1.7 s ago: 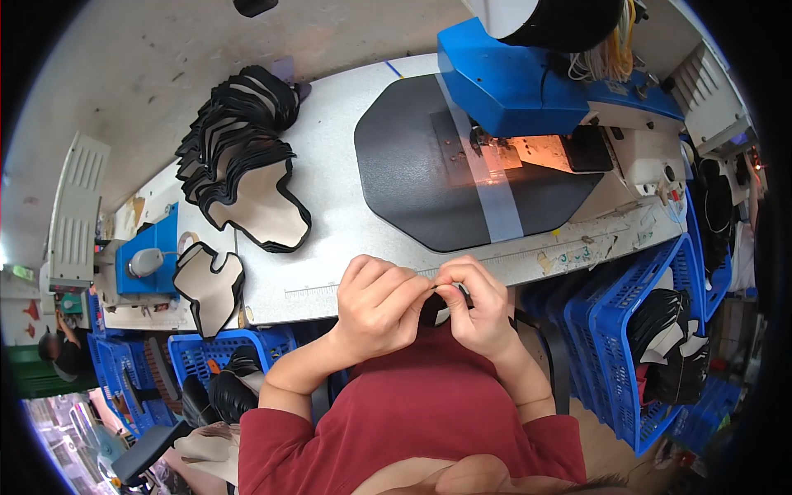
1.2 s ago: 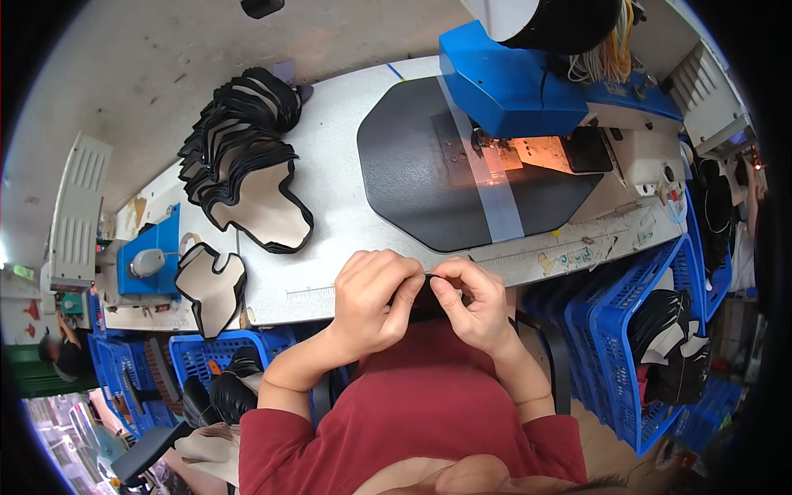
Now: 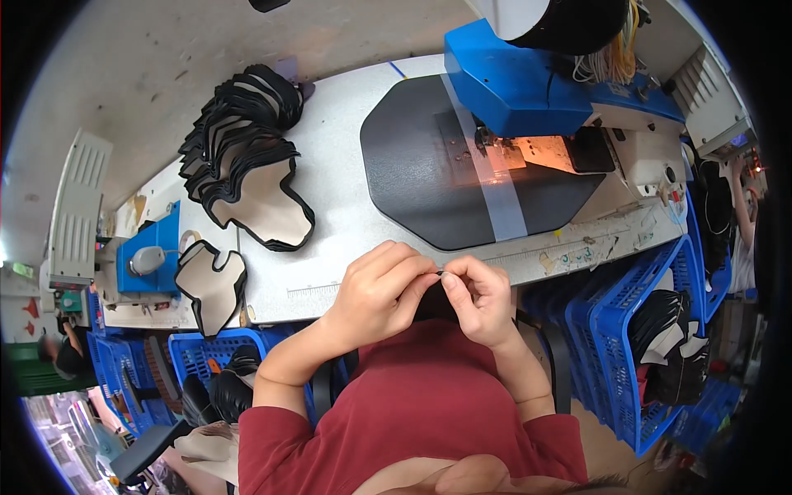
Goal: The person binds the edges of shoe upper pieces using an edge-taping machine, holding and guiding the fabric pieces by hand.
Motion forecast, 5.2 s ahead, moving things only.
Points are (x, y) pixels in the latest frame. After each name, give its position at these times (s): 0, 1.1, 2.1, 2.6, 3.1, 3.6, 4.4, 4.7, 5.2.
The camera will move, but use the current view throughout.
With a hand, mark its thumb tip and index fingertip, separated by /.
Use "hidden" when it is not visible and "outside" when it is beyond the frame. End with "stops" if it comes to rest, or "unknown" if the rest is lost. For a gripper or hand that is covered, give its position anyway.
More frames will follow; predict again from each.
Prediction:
beige shoe upper with black edging: (431, 302) (418, 301) (413, 297) (413, 295) (421, 300) (379, 266) (388, 291) (360, 259) (339, 258)
left hand: (429, 275)/(427, 269) (427, 289)/(416, 283) (428, 257)/(426, 260) (425, 261)/(424, 260) (428, 303)/(425, 286) (390, 329)/(408, 329) (375, 299)/(372, 251) (345, 269)/(323, 237) (324, 276)/(295, 237)
right hand: (442, 277)/(444, 283) (440, 275)/(440, 272) (437, 256)/(431, 272) (434, 263)/(432, 266) (442, 281)/(451, 278) (443, 294)/(448, 300) (426, 274)/(429, 262) (556, 389)/(554, 363) outside

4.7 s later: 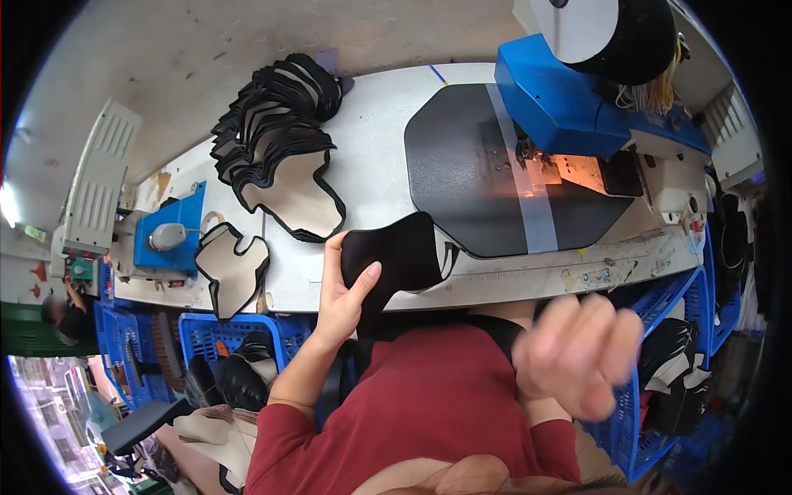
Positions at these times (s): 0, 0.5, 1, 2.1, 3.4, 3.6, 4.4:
beige shoe upper with black edging: (394, 257) (373, 253) (335, 255) (355, 245) (419, 296) (426, 300) (422, 314)
left hand: (378, 265)/(358, 232) (356, 270)/(330, 228) (317, 274)/(282, 239) (422, 305)/(444, 308) (446, 255)/(443, 247) (453, 260)/(450, 252) (449, 269)/(449, 264)
right hand: (589, 393)/(592, 367) outside outside (446, 251)/(438, 253) (468, 260)/(467, 243) (470, 260)/(470, 248) (462, 274)/(462, 268)

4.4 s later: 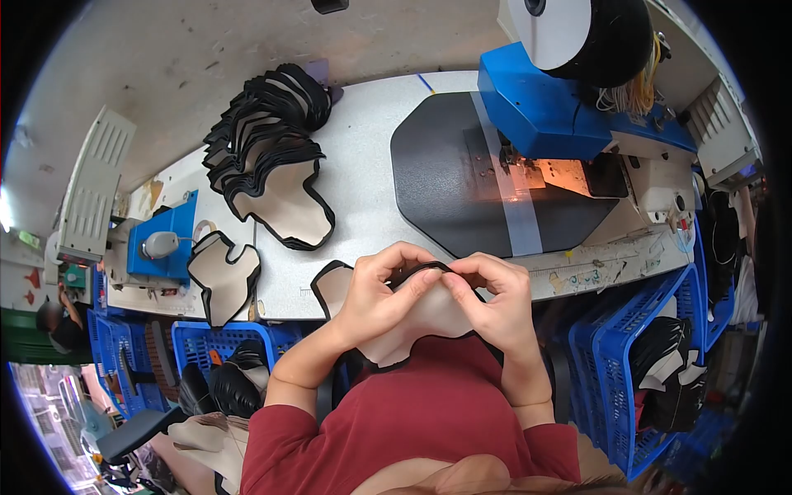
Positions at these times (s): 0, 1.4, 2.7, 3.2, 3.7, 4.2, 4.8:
beige shoe upper with black edging: (408, 317) (220, 275) stops
beige shoe upper with black edging: (288, 205) (288, 205) (374, 230) (322, 218) (453, 209) (506, 240) (521, 248)
left hand: (434, 273)/(435, 268) (274, 252)/(262, 246) (332, 204)/(347, 208) (257, 210)/(278, 213) (490, 311)/(492, 300) (485, 234)/(487, 211) (509, 222)/(514, 176)
right hand: (447, 277)/(447, 271) (440, 233)/(434, 227) (378, 293)/(376, 262) (362, 248)/(375, 209) (486, 239)/(491, 249) (536, 224)/(540, 203) (538, 209)/(526, 184)

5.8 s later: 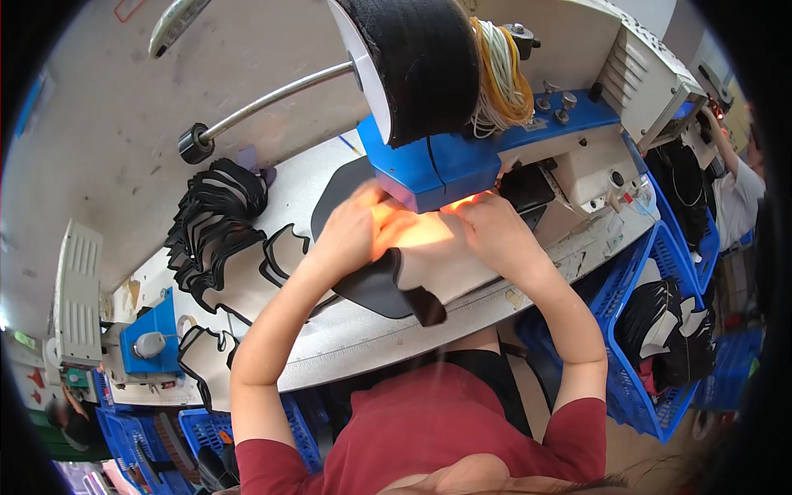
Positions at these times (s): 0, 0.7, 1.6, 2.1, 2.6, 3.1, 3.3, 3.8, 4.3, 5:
beige shoe upper with black edging: (427, 251) (407, 244) (376, 221) (367, 204) (363, 196) (339, 185) (330, 205) (349, 247) (344, 225) (331, 239)
left hand: (407, 224)/(406, 219) (337, 147)/(333, 136) (411, 262)/(422, 243) (402, 252)/(416, 237) (394, 234)/(409, 222) (392, 230)/(404, 213) (403, 245)/(405, 216) (423, 276)/(418, 242) (389, 256)/(421, 224) (399, 244)/(421, 218)
right hand: (460, 219)/(452, 214) (476, 227)/(469, 219) (457, 247)/(452, 233) (473, 262)/(468, 253) (475, 264)/(469, 255) (473, 264)/(468, 256) (474, 265)/(469, 257) (455, 264)/(447, 251) (449, 253)/(444, 243) (461, 261)/(457, 254)

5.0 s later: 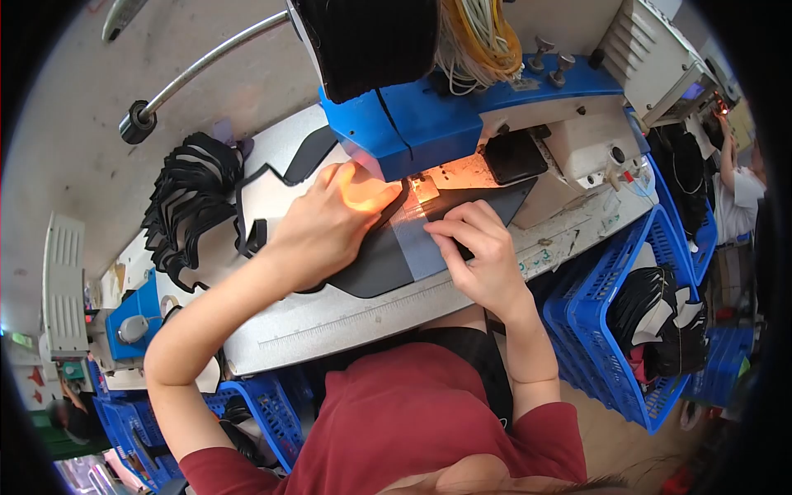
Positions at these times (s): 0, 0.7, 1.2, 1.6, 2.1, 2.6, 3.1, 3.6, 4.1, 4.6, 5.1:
beige shoe upper with black edging: (295, 213) (281, 194) (317, 225) (373, 308) (379, 288) (376, 281) (379, 263) (347, 228) (319, 165) (322, 250) (286, 292)
left hand: (370, 217)/(394, 187) (369, 200)/(379, 181) (366, 243)/(368, 200) (386, 260)/(401, 216) (388, 238)/(392, 201) (390, 228)/(391, 188) (386, 212)/(384, 189) (365, 168)/(370, 160) (329, 118)/(330, 111) (319, 203)/(297, 163) (276, 277)/(274, 246)
right hand: (439, 236)/(434, 228) (439, 236)/(434, 229) (398, 259)/(395, 232) (416, 243)/(412, 224) (416, 217)/(412, 192) (416, 208)/(410, 189) (424, 220)/(418, 199) (436, 264)/(420, 244) (397, 227)/(392, 201) (354, 249)/(361, 215) (317, 357)/(303, 345)

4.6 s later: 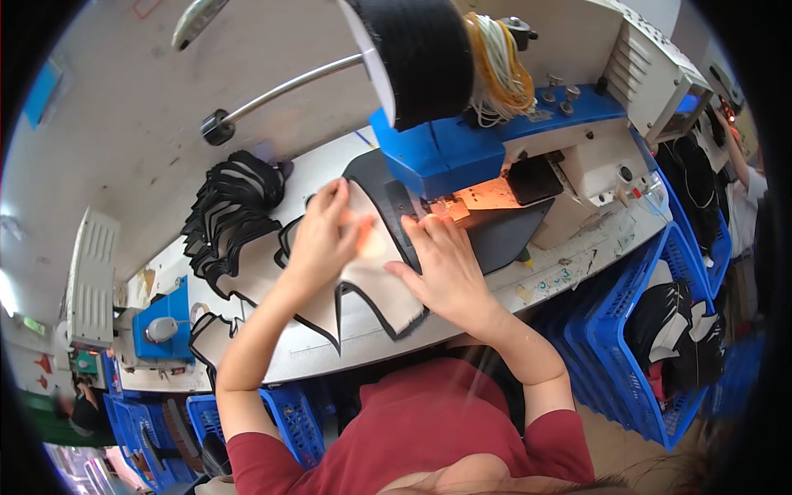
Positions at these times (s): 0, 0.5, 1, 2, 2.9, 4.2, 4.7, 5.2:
beige shoe upper with black edging: (365, 260) (333, 295) (285, 307) (215, 355) stops
beige shoe upper with black edging: (293, 241) (293, 241) (293, 241) (293, 241) (292, 284) (440, 281) (455, 274) (463, 270)
left hand: (364, 219)/(344, 183) (319, 284)/(319, 256) (267, 328)/(242, 289) (294, 265)/(273, 248) (249, 261)/(255, 259) (423, 276)/(427, 238) (433, 246)/(430, 211) (440, 240)/(432, 211)
right hand: (396, 258)/(403, 229) (362, 347)/(351, 334) outside outside/(491, 485) (332, 312)/(334, 266) (456, 252)/(449, 234) (468, 233)/(450, 213) (469, 222)/(455, 208)

